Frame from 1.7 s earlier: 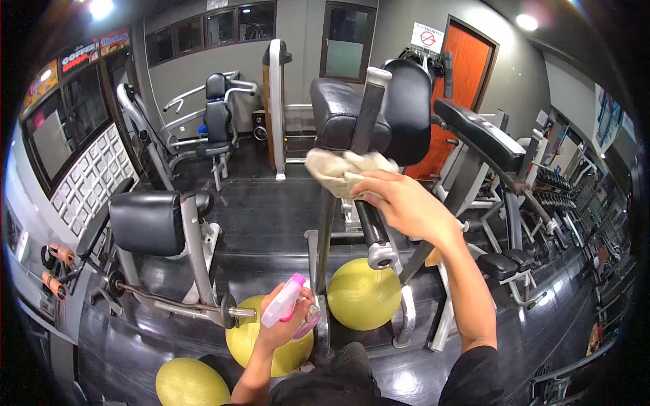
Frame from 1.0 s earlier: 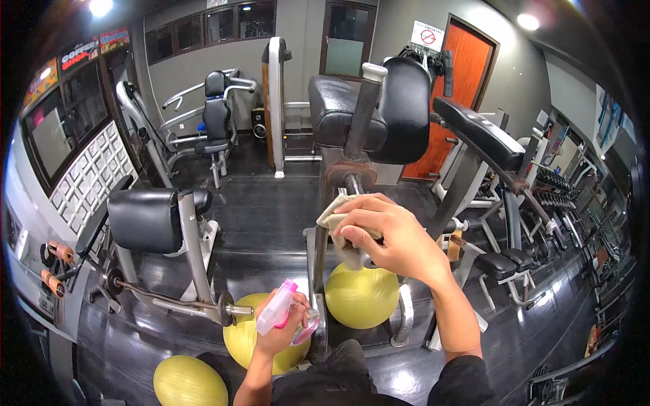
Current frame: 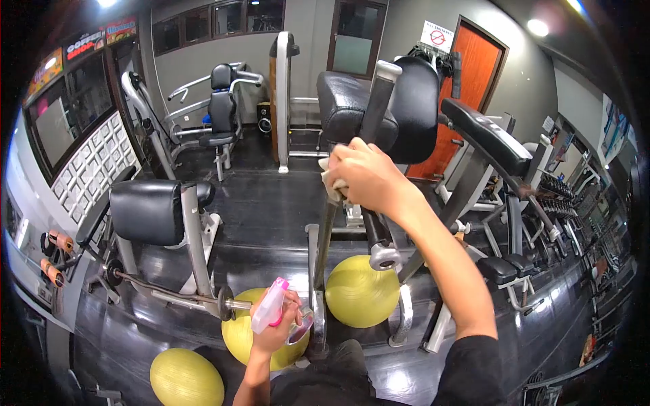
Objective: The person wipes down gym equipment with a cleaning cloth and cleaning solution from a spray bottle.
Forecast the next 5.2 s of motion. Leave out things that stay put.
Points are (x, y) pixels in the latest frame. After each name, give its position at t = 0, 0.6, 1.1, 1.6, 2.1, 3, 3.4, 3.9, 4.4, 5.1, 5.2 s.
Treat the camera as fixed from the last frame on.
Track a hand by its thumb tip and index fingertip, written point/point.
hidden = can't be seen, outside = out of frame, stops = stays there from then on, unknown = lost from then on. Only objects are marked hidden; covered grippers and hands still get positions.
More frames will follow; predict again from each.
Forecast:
beige cleaning cloth: (331, 179) (347, 153) (350, 200) (352, 198) (363, 228) (379, 292) (358, 277) (374, 266) (371, 266) (386, 262) (391, 259)
clear spray bottle with pink nozzle: (279, 311) (280, 324) (284, 329) (283, 330) (290, 326) (296, 322) (303, 322) (342, 331) (410, 294) (414, 296) (415, 289)
left hand: (295, 307)/(292, 300) (296, 319)/(292, 312) (300, 325)/(296, 317) (298, 325)/(294, 318) (305, 323)/(301, 315) (311, 320)/(308, 311) (318, 318)/(316, 310) (361, 328)/(361, 321) (424, 283)/(412, 279) (427, 292)/(417, 282) (426, 283)/(419, 273)
right hand: (345, 186)/(336, 180) (365, 156)/(361, 131) (386, 210)/(386, 197) (356, 221)/(366, 206) (385, 243)/(377, 238) (380, 288)/(390, 270) (365, 289)/(377, 269) (375, 272)/(379, 256) (383, 256)/(366, 258) (391, 270)/(379, 270) (397, 264)/(385, 261)

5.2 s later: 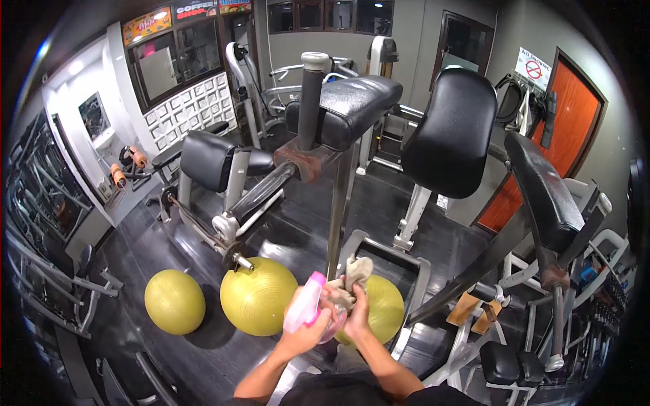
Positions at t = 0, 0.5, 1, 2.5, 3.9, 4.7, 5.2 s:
beige cleaning cloth: (351, 278) (412, 252) (421, 241) (361, 121) (353, 148) (385, 116) (385, 130)
clear spray bottle with pink nozzle: (309, 306) (340, 209) (378, 170) (364, 239) (346, 243) (331, 263) (330, 275)
left hand: (329, 311)/(324, 294) (360, 208)/(354, 202) (390, 171)/(385, 167) (373, 230)/(363, 221) (355, 231)/(347, 224) (342, 255)/(332, 244) (347, 268)/(338, 257)
right hand: (353, 286)/(344, 277) (424, 247)/(415, 238) (432, 236)/(424, 228) (354, 138)/(355, 105) (346, 165)/(342, 137) (367, 130)/(370, 122) (370, 136)/(368, 131)

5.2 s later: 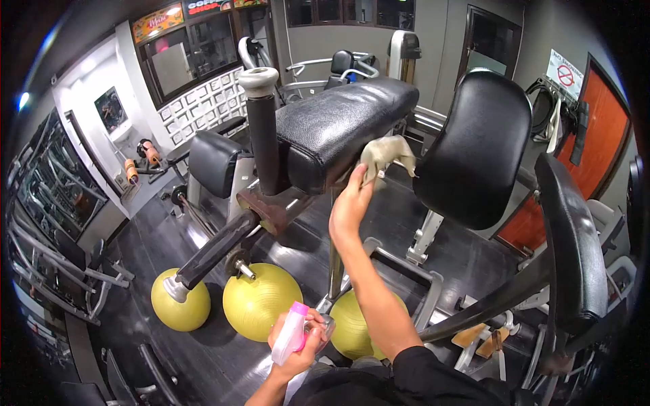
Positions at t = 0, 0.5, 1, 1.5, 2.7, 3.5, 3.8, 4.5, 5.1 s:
beige cleaning cloth: (386, 156) (387, 142) (380, 117) (363, 121) (369, 133) (372, 131) (369, 133) (387, 114) (403, 120)
clear spray bottle with pink nozzle: (296, 334) (317, 332) (346, 312) (355, 308) (352, 319) (356, 318) (354, 318) (355, 307) (350, 310)
left hand: (317, 327)/(307, 316) (333, 328)/(327, 314) (360, 306)/(351, 297) (365, 303)/(358, 291) (362, 312)/(354, 302) (366, 312)/(359, 302) (365, 313)/(359, 303) (365, 300)/(357, 289) (358, 304)/(352, 295)
right hand: (363, 167)/(365, 155) (359, 154)/(363, 140) (376, 140)/(378, 121) (373, 91)/(371, 82) (379, 125)/(381, 109) (394, 135)/(389, 119) (379, 146)/(381, 112) (404, 111)/(397, 92) (418, 94)/(415, 94)

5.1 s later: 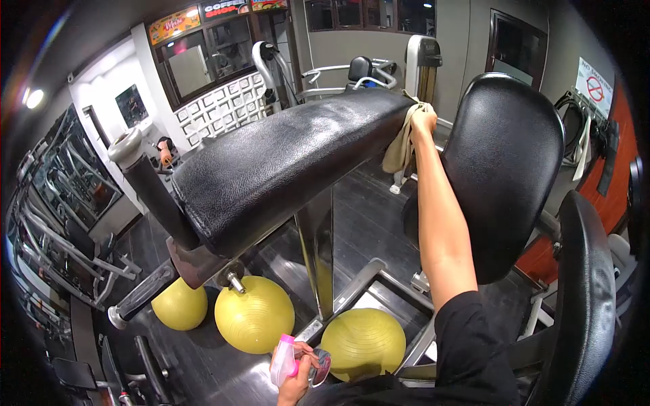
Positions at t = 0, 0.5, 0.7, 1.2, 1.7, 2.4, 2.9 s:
beige cleaning cloth: (402, 140) (362, 163) (301, 177) (172, 276) (224, 274) (387, 158) (298, 225)
clear spray bottle with pink nozzle: (292, 361) (300, 366) (293, 368) (259, 381) (258, 378) (267, 368) (275, 361)
left hand: (304, 357)/(298, 347) (313, 362)/(308, 351) (306, 364)/(298, 353) (270, 372)/(260, 364) (270, 371)/(262, 362) (279, 362)/(272, 352) (287, 354)/(281, 344)
right hand: (421, 108)/(419, 108) (358, 173)/(375, 143) (290, 226)/(282, 201) (208, 305)/(181, 293) (253, 280)/(238, 275) (386, 160)/(395, 146) (312, 244)/(305, 222)

